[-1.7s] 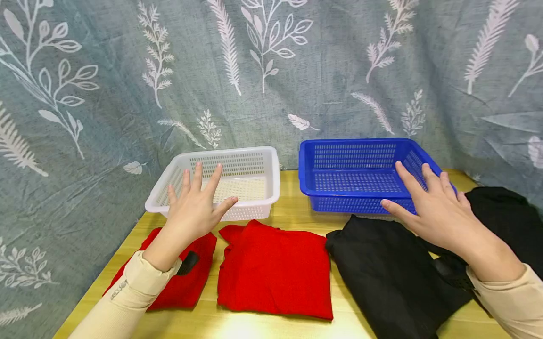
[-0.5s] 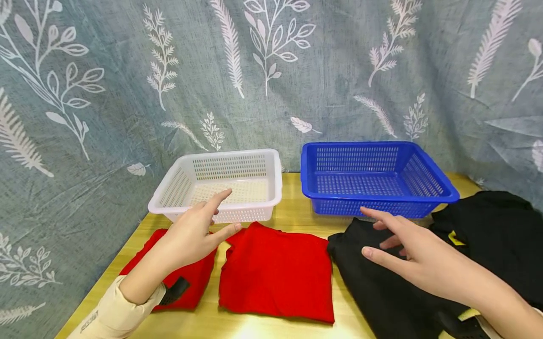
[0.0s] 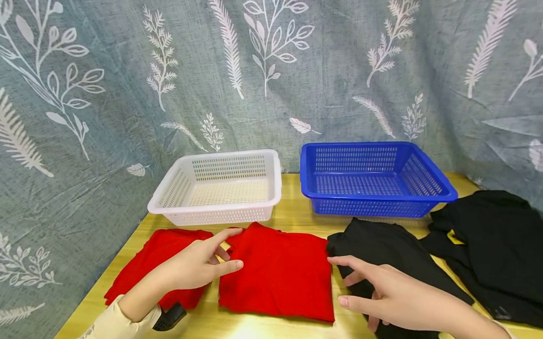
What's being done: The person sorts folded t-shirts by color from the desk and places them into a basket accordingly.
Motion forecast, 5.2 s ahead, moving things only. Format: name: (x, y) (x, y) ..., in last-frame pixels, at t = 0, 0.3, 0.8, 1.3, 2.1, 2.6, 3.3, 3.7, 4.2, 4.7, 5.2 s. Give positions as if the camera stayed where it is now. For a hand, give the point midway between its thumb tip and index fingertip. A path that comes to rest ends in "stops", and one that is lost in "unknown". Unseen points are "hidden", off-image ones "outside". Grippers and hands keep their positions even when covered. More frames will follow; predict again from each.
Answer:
folded red t-shirt: (277, 273) (277, 273) (276, 273) (275, 282) (274, 285) (274, 286) (274, 285) (275, 285) (275, 282) (273, 272) (271, 255)
left hand: (250, 244) (252, 254) (253, 261) (248, 261) (256, 262) (258, 264) (263, 264) (265, 265) (263, 259) (260, 251) (252, 237)
right hand: (339, 272) (331, 288) (325, 296) (329, 290) (314, 280) (308, 280) (303, 284) (304, 285) (306, 281) (308, 270) (307, 250)

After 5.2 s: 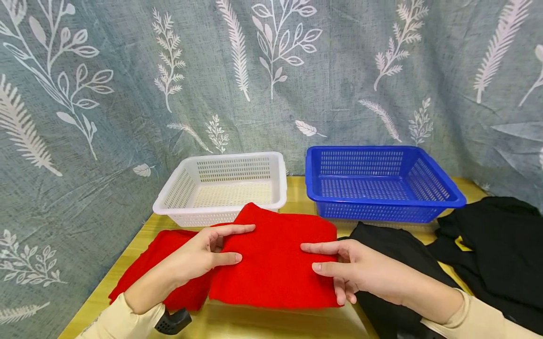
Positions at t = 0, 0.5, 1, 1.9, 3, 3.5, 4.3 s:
folded red t-shirt: (276, 258) (267, 235) (258, 212) (245, 176) (225, 178) (223, 181) (228, 194)
left hand: (256, 240) (247, 221) (239, 199) (227, 166) (212, 171) (212, 174) (203, 180)
right hand: (313, 254) (304, 230) (297, 208) (277, 173) (258, 172) (256, 174) (260, 173)

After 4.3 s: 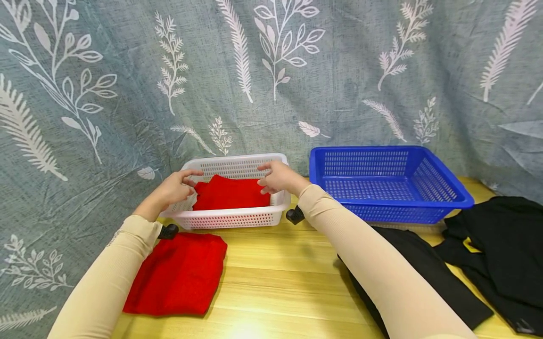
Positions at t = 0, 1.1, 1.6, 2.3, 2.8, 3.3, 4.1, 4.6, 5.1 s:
folded red t-shirt: (179, 275) (179, 275) (179, 275) (179, 275) (179, 275) (179, 275) (179, 275) (179, 276) (190, 278)
left hand: (206, 182) (208, 187) (206, 193) (197, 209) (185, 223) (169, 237) (157, 259) (162, 265) (173, 266)
right hand: (264, 175) (259, 181) (256, 187) (245, 206) (236, 227) (228, 242) (220, 258) (223, 260) (233, 262)

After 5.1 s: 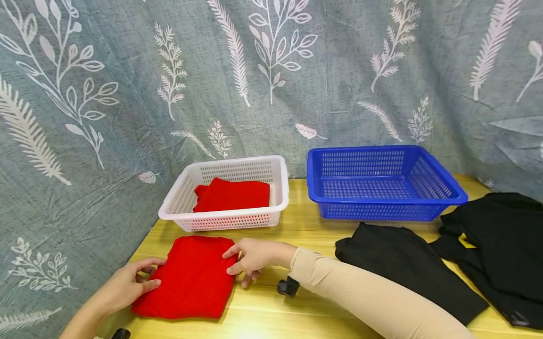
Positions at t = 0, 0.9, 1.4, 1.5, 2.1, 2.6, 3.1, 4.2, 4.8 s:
folded red t-shirt: (191, 278) (213, 279) (214, 279) (214, 279) (213, 279) (212, 279) (216, 284) (221, 274) (222, 239)
left hand: (175, 267) (196, 271) (196, 273) (196, 273) (196, 273) (197, 265) (200, 267) (211, 257) (211, 224)
right hand: (233, 263) (253, 265) (245, 276) (245, 275) (243, 275) (243, 275) (243, 276) (249, 263) (253, 230)

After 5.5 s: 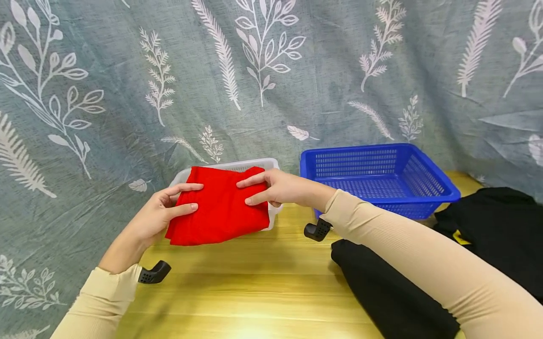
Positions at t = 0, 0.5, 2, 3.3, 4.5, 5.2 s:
folded red t-shirt: (220, 204) (219, 191) (222, 202) stops
left hand: (211, 194) (210, 182) (206, 193) (253, 190) (319, 225) (344, 243)
right hand: (249, 195) (244, 180) (245, 183) (286, 202) (370, 239) (420, 284)

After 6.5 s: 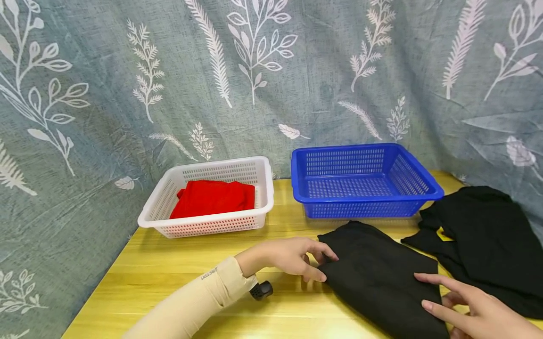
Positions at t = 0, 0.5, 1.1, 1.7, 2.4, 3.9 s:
folded black t-shirt: (383, 278) (380, 282) (381, 282) (381, 283) (378, 277) (377, 229)
left hand: (335, 267) (324, 264) (340, 257) (349, 265) (350, 264) (346, 219)
right hand: (419, 283) (423, 278) (419, 283) (399, 278) (396, 273) (400, 227)

